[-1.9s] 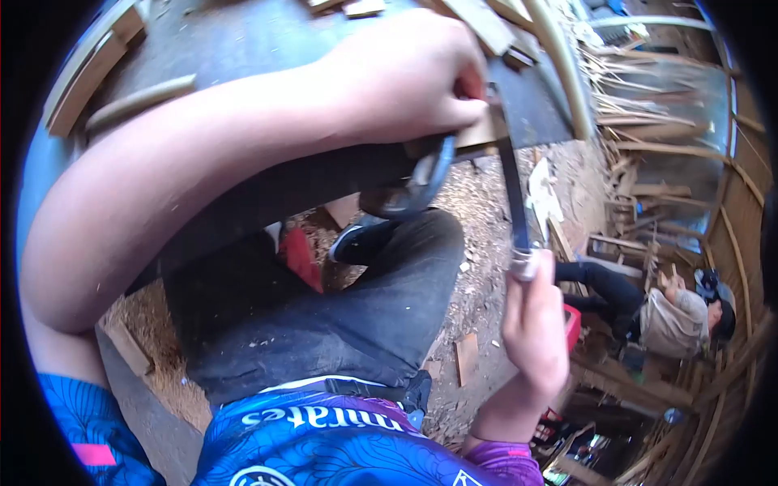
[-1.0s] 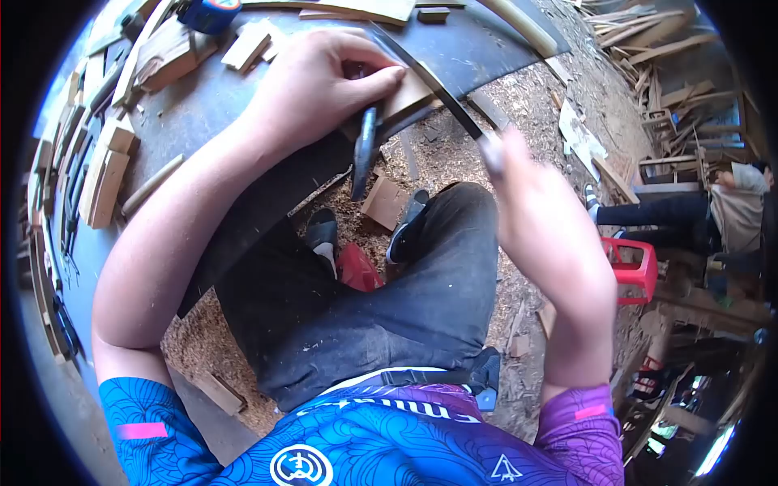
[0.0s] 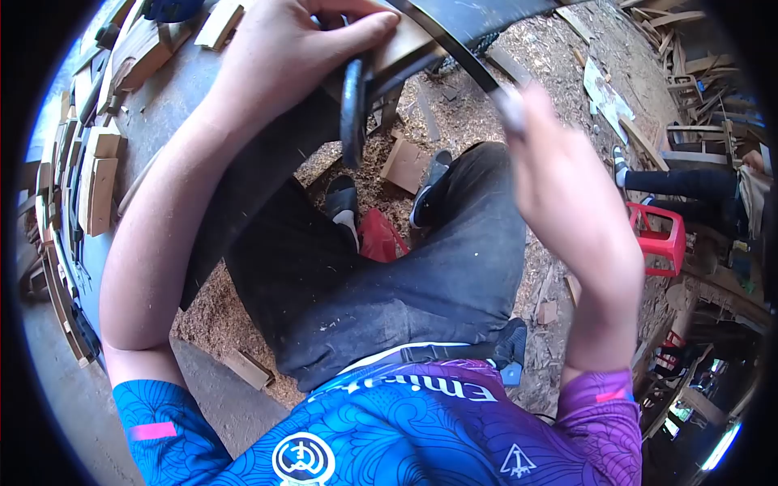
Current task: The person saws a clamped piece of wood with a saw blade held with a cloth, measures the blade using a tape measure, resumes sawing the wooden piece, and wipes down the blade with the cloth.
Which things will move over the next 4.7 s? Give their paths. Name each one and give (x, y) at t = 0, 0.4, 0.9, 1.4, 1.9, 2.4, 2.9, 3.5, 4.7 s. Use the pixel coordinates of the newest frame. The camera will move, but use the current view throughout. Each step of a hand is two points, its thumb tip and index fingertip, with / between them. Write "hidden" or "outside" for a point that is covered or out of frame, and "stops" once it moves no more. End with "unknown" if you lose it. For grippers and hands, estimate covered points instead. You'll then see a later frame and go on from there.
saw blade with cloth-wrapped handle: (468, 61) (453, 48) (482, 77) (454, 45) (438, 31) (492, 76) (458, 47) (472, 71) (455, 67)
right hand: (521, 138)/(519, 106) (505, 113)/(499, 86) (524, 154)/(523, 136) (488, 104)/(482, 78) (471, 93)/(466, 68) (543, 177)/(537, 132) (493, 108)/(489, 93) (500, 150)/(497, 108) (498, 163)/(513, 149)

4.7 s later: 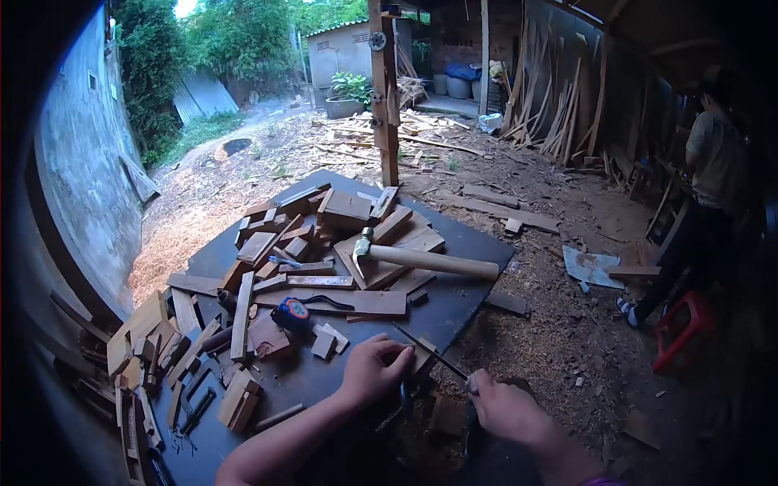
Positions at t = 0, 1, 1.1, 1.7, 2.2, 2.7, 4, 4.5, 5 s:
saw blade with cloth-wrapped handle: (442, 360) (443, 360) (414, 341) (411, 338) (406, 336) (408, 336) (408, 338) (410, 335) (432, 351)
right hand: (476, 397)/(483, 387) (491, 400)/(469, 368) (463, 375)/(441, 346) (453, 371)/(432, 345) (449, 374)/(428, 348) (456, 373)/(434, 346) (454, 372)/(430, 346) (457, 374)/(433, 347) (477, 389)/(452, 360)

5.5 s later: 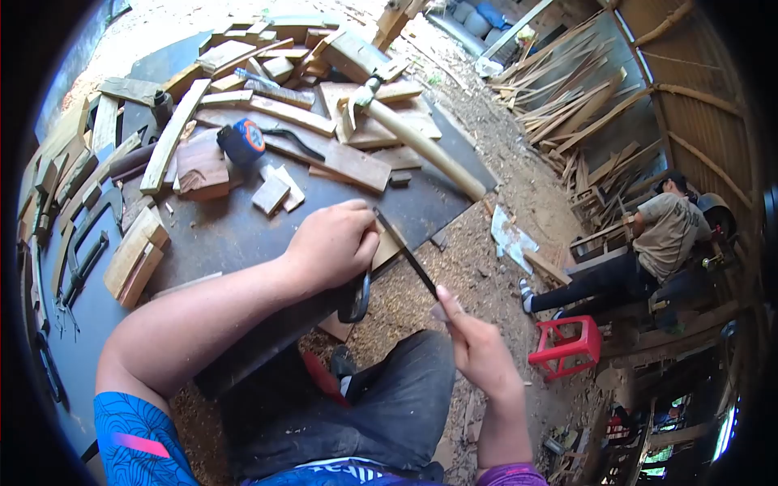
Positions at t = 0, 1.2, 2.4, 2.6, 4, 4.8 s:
saw blade with cloth-wrapped handle: (417, 267) (427, 282) (393, 230) (411, 258) (383, 214) (396, 232)
right hand: (450, 324)/(441, 285) (456, 344)/(450, 303) (423, 297)/(417, 257) (439, 312)/(433, 272) (425, 284)/(411, 241) (425, 296)/(418, 254)

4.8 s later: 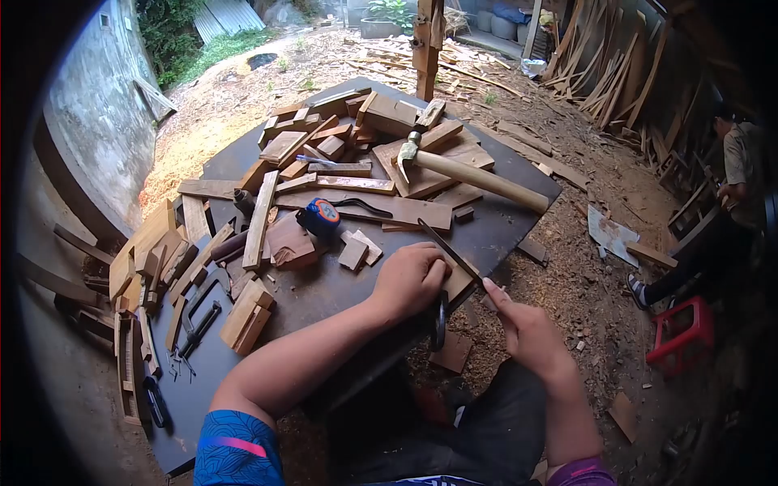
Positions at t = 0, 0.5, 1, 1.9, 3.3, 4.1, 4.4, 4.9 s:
saw blade with cloth-wrapped handle: (463, 264) (452, 253) (450, 252) (458, 260) (476, 279) (457, 259) (450, 253) (451, 252)
right hand: (502, 317)/(486, 279) (499, 307)/(480, 270) (496, 309)/(478, 273) (496, 315)/(481, 277) (509, 332)/(494, 293) (498, 317)/(480, 275) (497, 313)/(478, 270) (495, 309)/(478, 267)

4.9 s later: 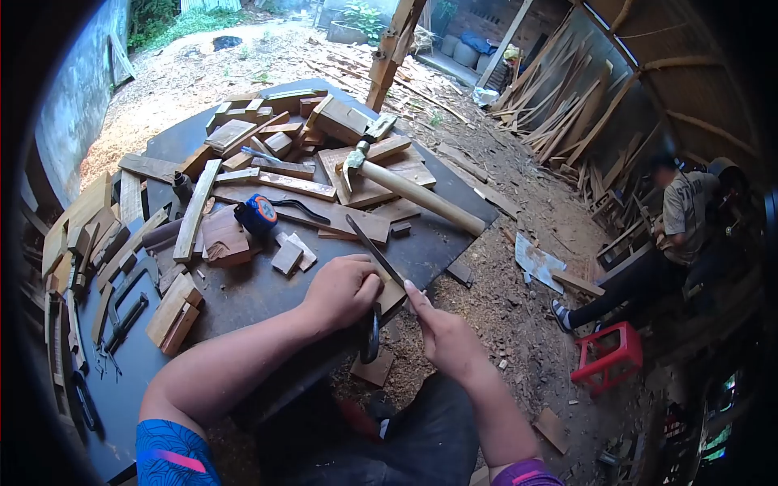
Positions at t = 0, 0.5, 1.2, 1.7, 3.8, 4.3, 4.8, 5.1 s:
saw blade with cloth-wrapped handle: (387, 265) (389, 272) (434, 310) (431, 305) hidden hidden (403, 283) (404, 284)
left hand: (377, 278)/(374, 284) (372, 276)/(373, 283) (373, 276)/(369, 281) (366, 272)/(375, 250) unknown
right hand: (427, 324)/(414, 282) (429, 329)/(426, 282) (459, 355)/(462, 350) (468, 351)/(468, 347) unknown

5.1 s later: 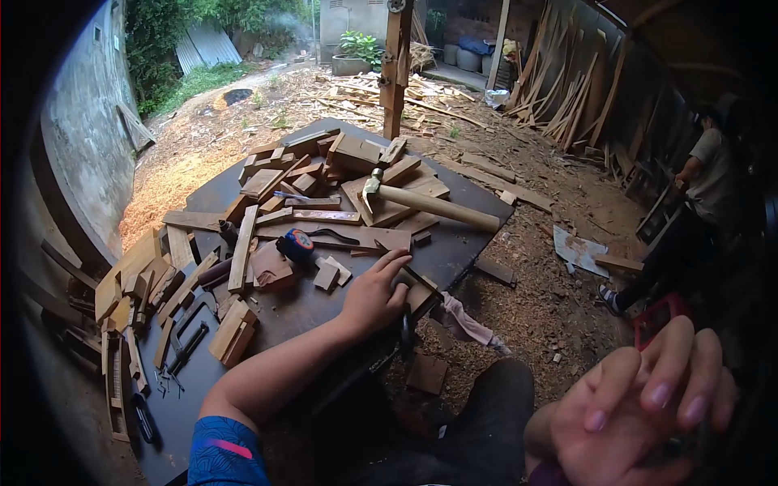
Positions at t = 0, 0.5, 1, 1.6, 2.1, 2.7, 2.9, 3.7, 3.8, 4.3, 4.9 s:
saw blade with cloth-wrapped handle: (428, 284) (430, 287) (410, 273) (436, 293) (454, 310) (458, 311) (422, 278) (446, 299) (419, 275) stops
left hand: (400, 288)/(409, 259) (399, 287)/(408, 259) (402, 288)/(408, 258) (402, 292)/(410, 261) (408, 285)/(400, 285) (411, 291)/(405, 291) (409, 291)/(405, 290) (410, 299)/(405, 294) (410, 300)/(405, 295) (411, 299)/(409, 302) (415, 302)/(409, 304)

